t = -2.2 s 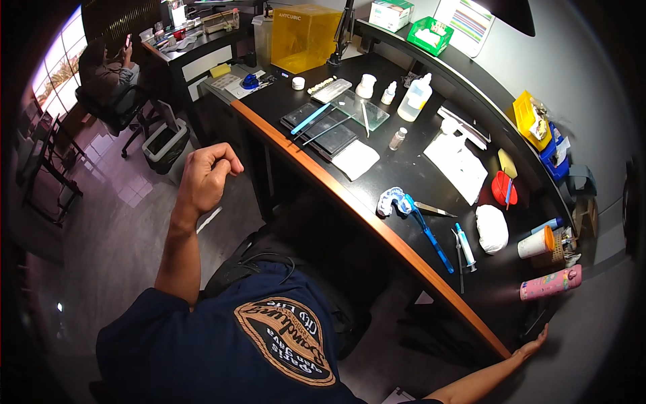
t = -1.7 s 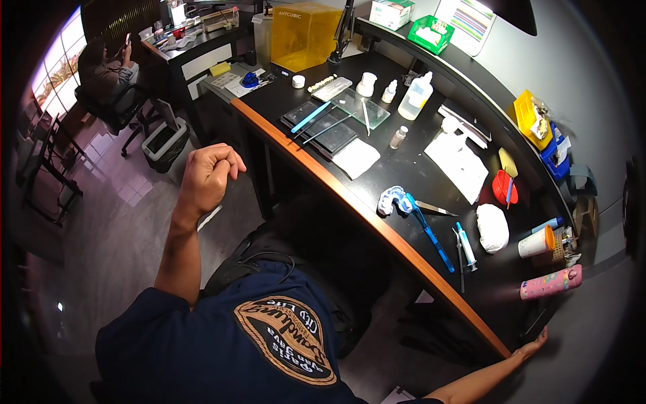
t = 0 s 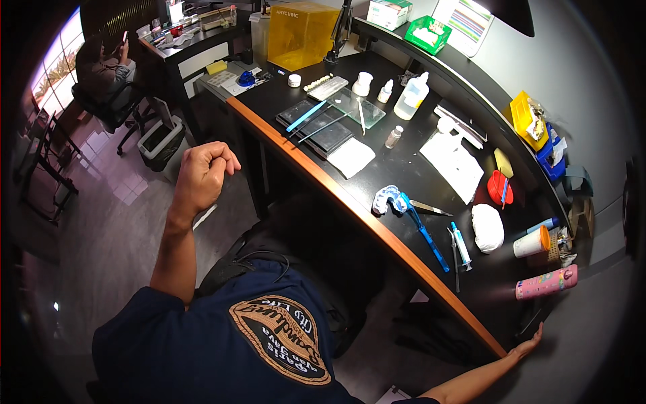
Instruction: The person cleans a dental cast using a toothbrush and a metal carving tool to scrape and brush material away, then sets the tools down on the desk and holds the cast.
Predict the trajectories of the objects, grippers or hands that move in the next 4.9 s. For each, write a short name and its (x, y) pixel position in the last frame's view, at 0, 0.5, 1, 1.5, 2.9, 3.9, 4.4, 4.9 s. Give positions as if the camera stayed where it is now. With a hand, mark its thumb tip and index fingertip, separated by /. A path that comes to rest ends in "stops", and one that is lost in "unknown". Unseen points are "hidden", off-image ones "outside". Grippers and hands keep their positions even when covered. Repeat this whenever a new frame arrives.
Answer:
right hand: (538, 331)/(541, 318) (537, 331)/(541, 319) (538, 333)/(543, 322) (537, 332)/(539, 323) (537, 334)/(541, 321) (538, 333)/(541, 321) (538, 336)/(539, 327) (539, 338)/(536, 334)

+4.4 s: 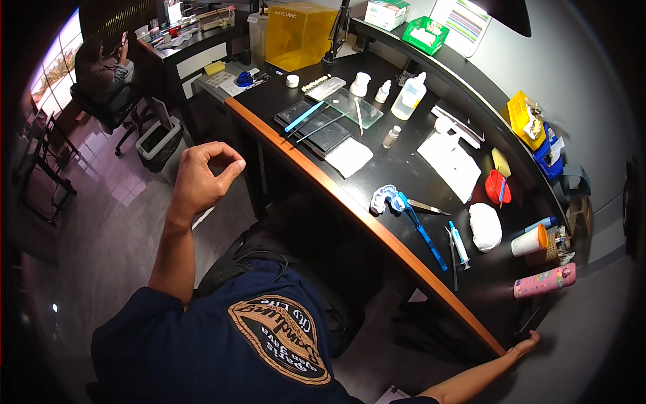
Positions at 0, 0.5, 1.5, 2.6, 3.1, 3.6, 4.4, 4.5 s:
right hand: (533, 330)/(533, 321) (534, 332)/(531, 328) (536, 312)/(543, 302) (536, 331)/(529, 325) (536, 328)/(528, 323) (537, 331)/(534, 322) (535, 328)/(536, 319) (536, 329)/(540, 320)

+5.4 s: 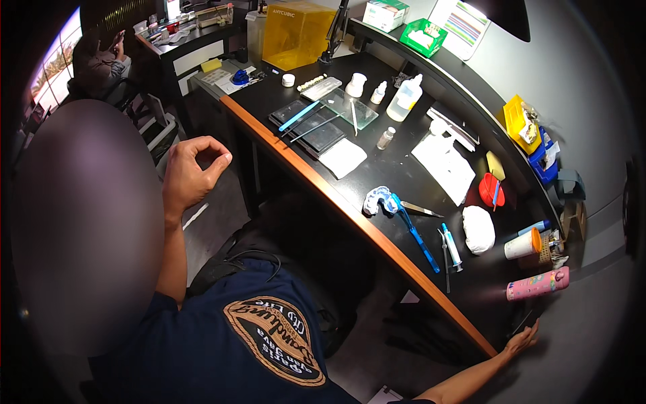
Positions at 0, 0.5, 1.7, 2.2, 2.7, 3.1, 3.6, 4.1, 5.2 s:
right hand: (531, 326)/(540, 318) (528, 340)/(525, 335) (529, 339)/(527, 331) (526, 337)/(525, 328) (528, 339)/(530, 329) (527, 339)/(531, 329) (527, 338)/(530, 327) (528, 341)/(530, 332) (528, 342)/(527, 333)

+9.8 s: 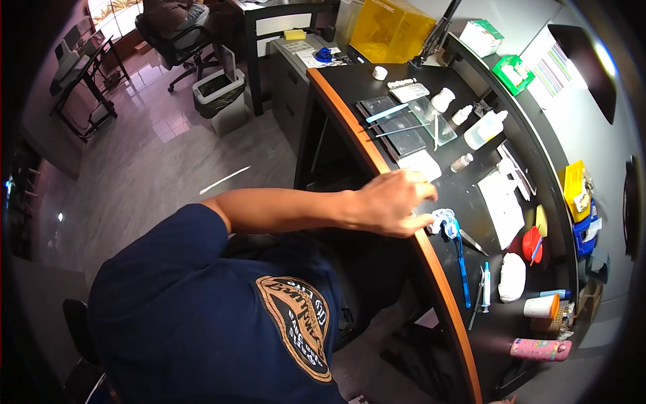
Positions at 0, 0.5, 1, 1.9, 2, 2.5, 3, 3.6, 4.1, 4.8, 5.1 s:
white and blue dental cast: (442, 220) (437, 208) (272, 189) (275, 179) stops
left hand: (426, 217)/(423, 197) (424, 200)/(428, 189) (270, 175)/(279, 173) (270, 158)/(282, 166) (270, 158)/(283, 167) (272, 159)/(283, 167) stops

